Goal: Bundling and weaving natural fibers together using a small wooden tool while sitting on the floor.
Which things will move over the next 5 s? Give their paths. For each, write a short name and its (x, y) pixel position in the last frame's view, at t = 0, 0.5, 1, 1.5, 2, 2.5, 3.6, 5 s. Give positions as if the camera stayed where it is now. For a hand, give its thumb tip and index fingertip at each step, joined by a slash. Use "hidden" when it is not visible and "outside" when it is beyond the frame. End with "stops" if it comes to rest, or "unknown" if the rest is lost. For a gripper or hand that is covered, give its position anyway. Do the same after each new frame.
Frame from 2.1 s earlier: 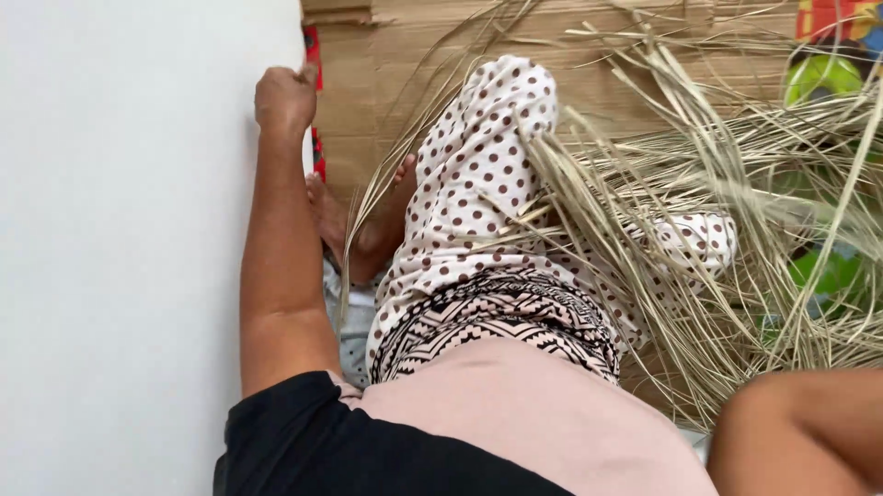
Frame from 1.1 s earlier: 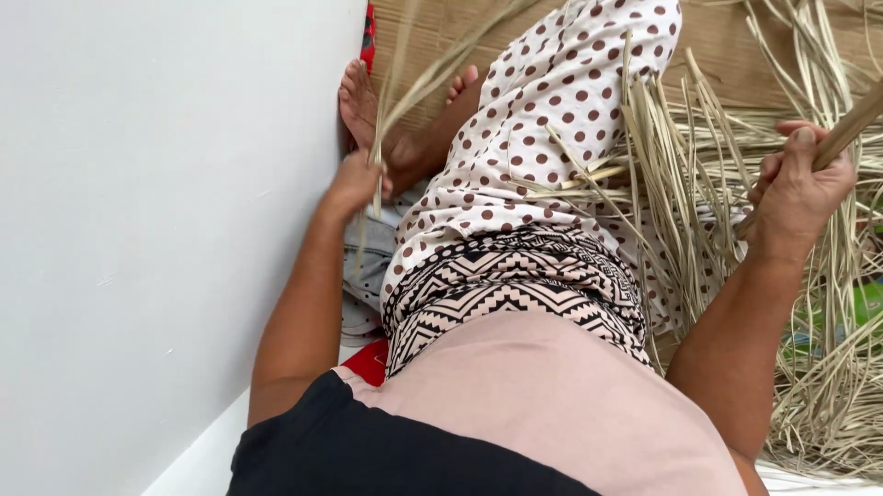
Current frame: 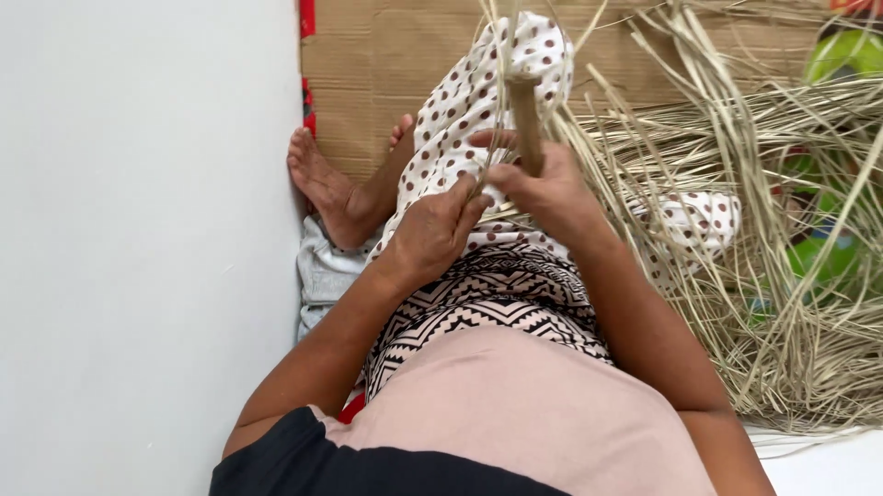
small wooden stick tool: (526, 127) (682, 155) (831, 182) outside outside outside (692, 208) (764, 156)
small bunch of dried fibers: (494, 96) (583, 166) (349, 79) (436, 68) (466, 51) (593, 25) outside (676, 61)
left hand: (483, 200)/(468, 210) (357, 161)/(343, 168) (325, 127)/(320, 128) (321, 327)/(314, 332) (395, 60)/(362, 33) (530, 56)/(547, 50) outside (603, 191)/(624, 177)

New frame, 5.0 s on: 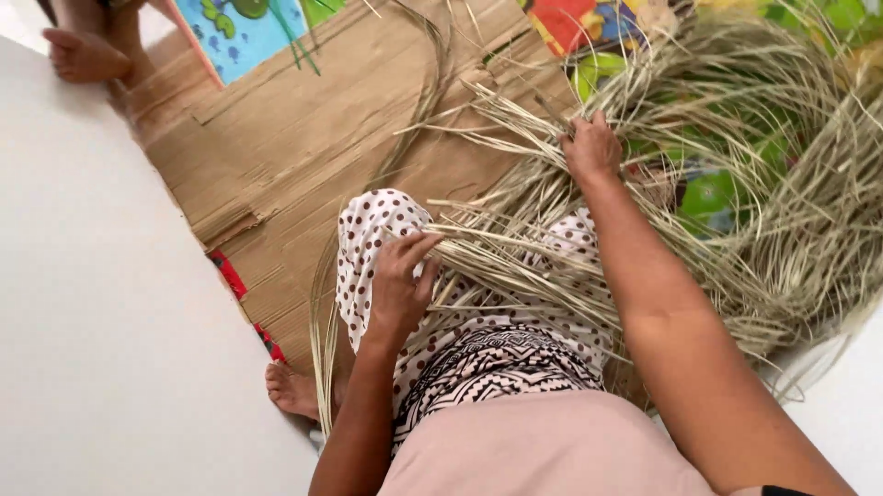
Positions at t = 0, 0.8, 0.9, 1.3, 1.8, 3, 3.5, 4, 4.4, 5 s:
small wooden stick tool: (566, 128) (586, 255) (582, 266) (573, 257) (560, 231) (517, 206) (621, 188) (616, 117) (466, 274) (449, 236)
thin dried fiber strips: hidden (513, 207) (508, 214) (514, 219) (455, 211) (506, 240) (516, 234) (516, 252) (379, 243) (308, 264)
left hand: (438, 258)/(442, 239) (485, 186)/(465, 179) (473, 182)/(456, 171) (469, 196)/(475, 185) (360, 194)/(362, 177) (508, 251)/(509, 256) (492, 265)/(494, 286) (486, 287)/(495, 309) (409, 242)/(406, 232) (196, 297)/(196, 289)
right hand: (562, 136)/(570, 128) (573, 264)/(568, 266) (569, 281)/(564, 284) (559, 269)/(549, 267) (553, 244)/(551, 241) (496, 220)/(512, 208) (600, 173)/(598, 159) (587, 116)/(582, 144) (477, 295)/(478, 320) (440, 222)/(428, 242)

